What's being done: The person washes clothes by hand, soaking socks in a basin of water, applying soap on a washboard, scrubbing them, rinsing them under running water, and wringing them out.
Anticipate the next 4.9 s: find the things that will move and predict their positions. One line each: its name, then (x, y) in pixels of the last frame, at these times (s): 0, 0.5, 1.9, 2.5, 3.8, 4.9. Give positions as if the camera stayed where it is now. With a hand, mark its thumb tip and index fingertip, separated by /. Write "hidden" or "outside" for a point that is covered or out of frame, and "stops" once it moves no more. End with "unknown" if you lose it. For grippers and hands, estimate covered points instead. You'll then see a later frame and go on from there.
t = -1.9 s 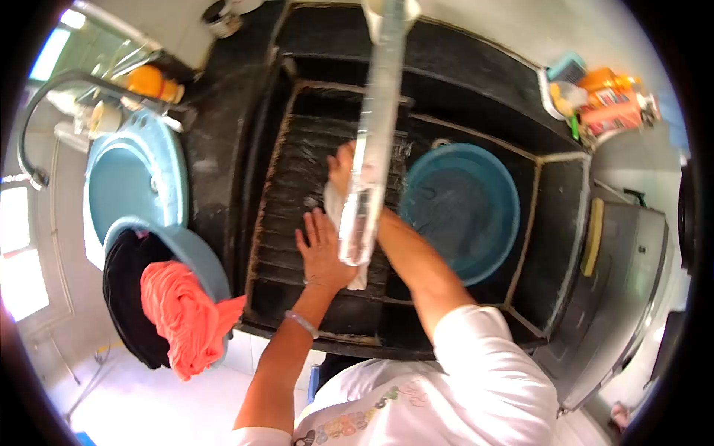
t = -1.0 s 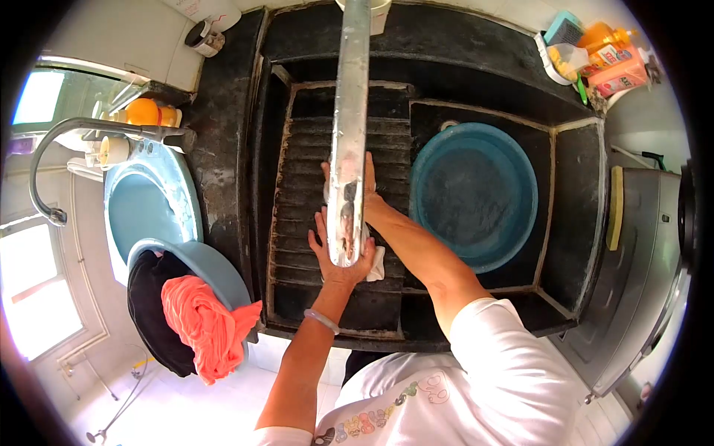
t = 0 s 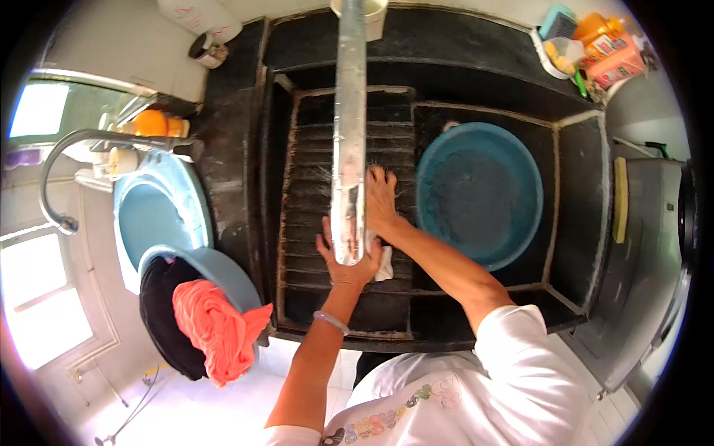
white sock: (382, 260) (371, 234) (369, 245) hidden (340, 213) (358, 228)
left hand: (377, 241)/(352, 215) (380, 243)/(344, 214) (377, 255)/(337, 229) (377, 250)/(339, 222) (373, 249)/(344, 216) (365, 237)/(341, 210)
right hand: (344, 198)/(354, 193) (366, 223)/(368, 218) (366, 218)/(372, 212) (347, 234)/(348, 215) (344, 190)/(349, 175) (348, 229)/(355, 219)

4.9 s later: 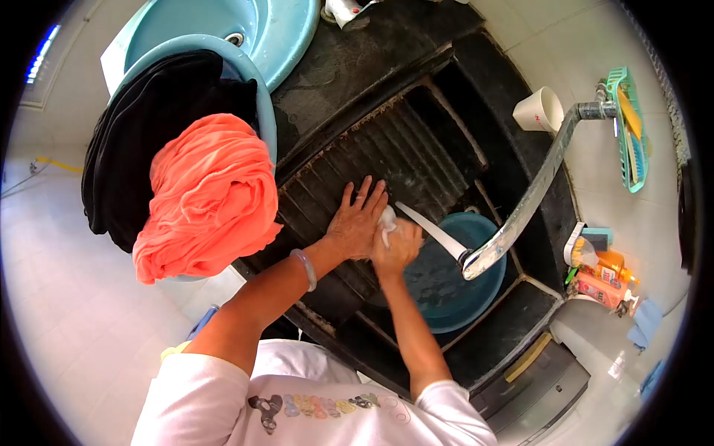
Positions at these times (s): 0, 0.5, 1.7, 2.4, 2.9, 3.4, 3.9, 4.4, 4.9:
white sock: (386, 222) (413, 196) (420, 192) (389, 242) (392, 242) (396, 243) (394, 237) (418, 255) (422, 242)
white sock: hidden (388, 180) hidden hidden hidden (393, 298) (422, 316) stops
left hand: (379, 231)/(383, 194) (379, 234)/(405, 210) (416, 206)/(420, 175) (383, 248)/(387, 237) (396, 240)/(391, 230) (388, 223)/(372, 233) (336, 249)/(364, 235) (419, 228)/(418, 228) (419, 226)/(416, 218)
right hand: (385, 217)/(395, 215) (429, 186)/(432, 179) (420, 198)/(431, 183) (394, 245)/(401, 240) (405, 229)/(413, 236) (422, 231)/(418, 219) (429, 225)/(429, 198) (419, 266)/(431, 254) (434, 234)/(438, 218)

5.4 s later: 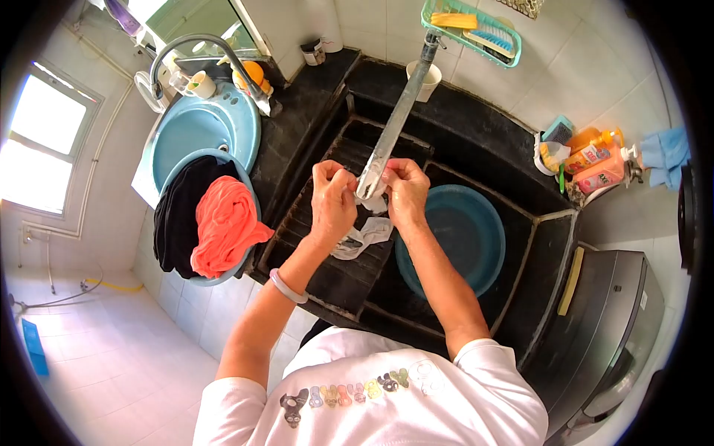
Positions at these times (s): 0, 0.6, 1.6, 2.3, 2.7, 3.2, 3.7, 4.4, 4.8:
white sock: (373, 200) (371, 201) (346, 207) (357, 201) (348, 192) (317, 196) (329, 210) (329, 203) (329, 203)
white sock: (364, 236) (364, 236) (364, 236) (364, 236) (364, 236) (347, 222) (347, 210) (355, 209) (356, 204)
left hand: (344, 191)/(350, 183) (346, 191)/(360, 176) (342, 197)/(347, 203) (340, 187)/(339, 192) (328, 170)/(325, 173) (286, 170)/(289, 175) (326, 204)/(335, 225) (350, 203)/(352, 215) (341, 188)/(343, 203)
right hand: (381, 167)/(384, 164) (388, 178)/(390, 176) (348, 203)/(350, 201) (378, 210)/(376, 205) (388, 197)/(378, 188) (360, 216)/(364, 210) (349, 214)/(352, 208) (372, 210)/(368, 208) (379, 206)/(380, 205)

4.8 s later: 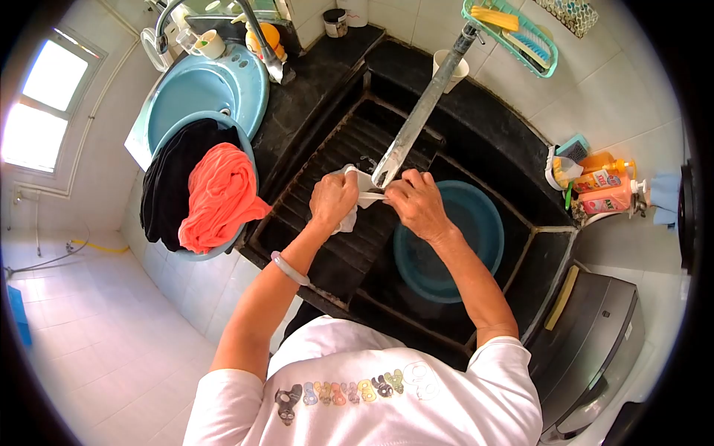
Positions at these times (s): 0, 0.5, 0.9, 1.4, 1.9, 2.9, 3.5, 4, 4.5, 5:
white sock: (347, 221) (347, 221) (347, 221) (347, 221) (356, 180) (342, 202) (355, 203) (355, 200) (362, 194) (367, 187)
white sock: (366, 190) (364, 182) (354, 209) (336, 231) (320, 228) (340, 240) stops
left hand: (351, 171)/(350, 186) (351, 170)/(347, 178) (347, 219)/(361, 216) (333, 249)/(316, 258) (321, 224)/(318, 222) (353, 219)/(358, 221) (351, 208)/(351, 222) (352, 193)/(351, 215) (360, 202)/(358, 208) (361, 200)/(355, 205)
right hand: (391, 196)/(393, 195) (395, 194)/(392, 188) (359, 240)/(360, 235) (345, 204)/(347, 199) (375, 181)/(376, 182) (362, 219)/(363, 202) (372, 195)/(373, 194) (365, 194)/(363, 199) (372, 190)/(366, 192) (379, 183)/(388, 183)

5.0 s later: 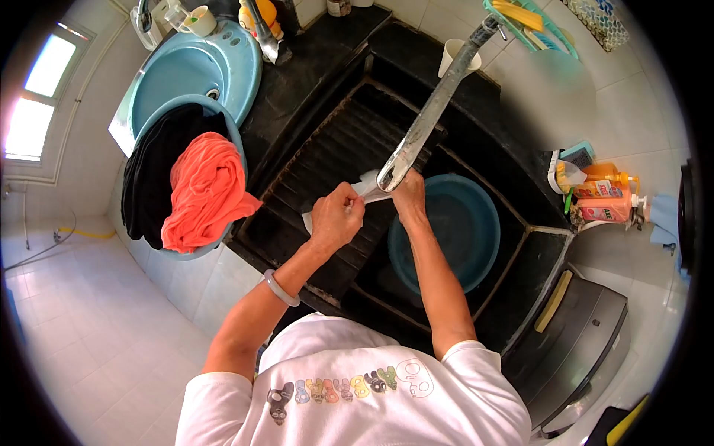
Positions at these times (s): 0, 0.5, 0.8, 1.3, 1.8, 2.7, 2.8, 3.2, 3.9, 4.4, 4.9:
white sock: (369, 187) (366, 180) (372, 181) (366, 166) (348, 168) (491, 220) (489, 232) (487, 225) (495, 252) (480, 242) (461, 230)
white sock: (309, 222) (309, 222) (309, 222) (371, 194) (377, 205) (489, 265) (490, 271) hidden hidden hidden hidden
long chrome faucet spout: (431, 113) (431, 113) (431, 113) (431, 113) (431, 113) (506, 136) stops
left hand: (360, 198)/(353, 202) (354, 180)/(348, 182) (354, 171)/(353, 178) (362, 144)/(363, 150) (342, 160)/(346, 158) (472, 226)/(501, 196) (469, 240)/(509, 206) (484, 234)/(492, 214) (487, 267)/(515, 239) (494, 218)/(498, 241) (460, 218)/(455, 225)
right hand: (379, 178)/(388, 177) (395, 170)/(398, 168) (396, 169)/(398, 163) (375, 222)/(392, 160) (365, 200)/(372, 165) (481, 236)/(488, 218) (479, 246)/(487, 219) (505, 222)/(496, 214) (508, 226)/(501, 213) (481, 260)/(491, 257) (432, 278)/(438, 274)

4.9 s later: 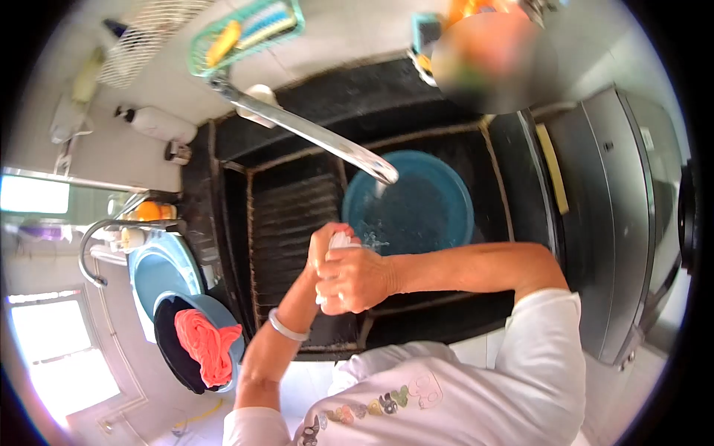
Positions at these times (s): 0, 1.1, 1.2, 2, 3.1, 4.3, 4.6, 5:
white sock: (341, 242) (265, 346) (268, 348) (433, 352) (458, 341) (414, 347) (383, 340) (352, 352)
left hand: (343, 228)/(345, 236) (249, 340)/(254, 340) (253, 342)/(256, 343) (435, 376)/(427, 373) (460, 353)/(466, 354) (422, 362)/(420, 367) (393, 364)/(387, 367) (360, 374)/(347, 368)
right hand: (336, 304)/(336, 299) (228, 266)/(248, 268) (253, 291)/(273, 297) (452, 312)/(410, 318) (460, 303)/(452, 306) (416, 311)/(402, 320) (380, 307)/(370, 315) (362, 300)/(344, 302)

